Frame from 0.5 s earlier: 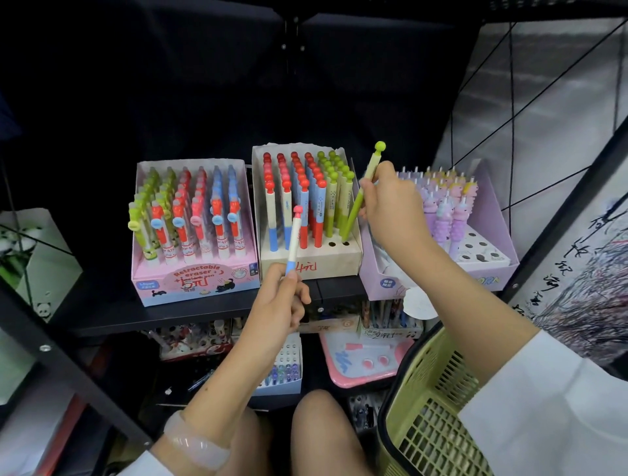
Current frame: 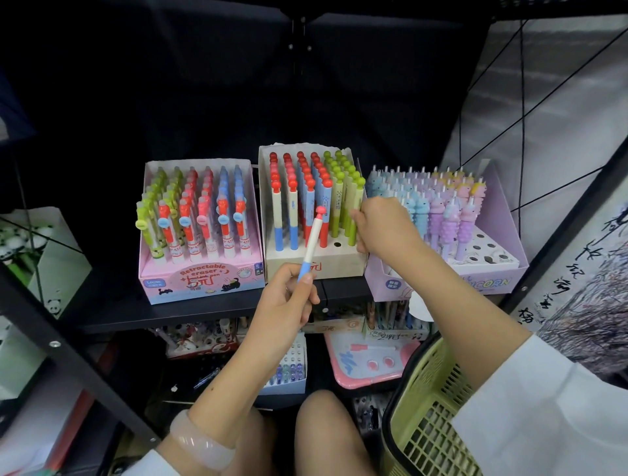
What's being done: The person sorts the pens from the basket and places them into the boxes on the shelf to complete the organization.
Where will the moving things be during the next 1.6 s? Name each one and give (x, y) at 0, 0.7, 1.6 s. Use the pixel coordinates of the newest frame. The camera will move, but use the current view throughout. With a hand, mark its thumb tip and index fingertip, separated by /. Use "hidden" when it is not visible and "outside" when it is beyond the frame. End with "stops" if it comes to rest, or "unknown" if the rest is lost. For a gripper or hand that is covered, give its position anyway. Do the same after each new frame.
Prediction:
white and blue pen with red ball top: (312, 245) (359, 200) (339, 212)
left hand: (309, 271)/(320, 276) (311, 280)/(311, 245) (313, 294)/(314, 256)
right hand: (351, 210)/(364, 228) (361, 183)/(360, 194) (332, 196)/(339, 159)

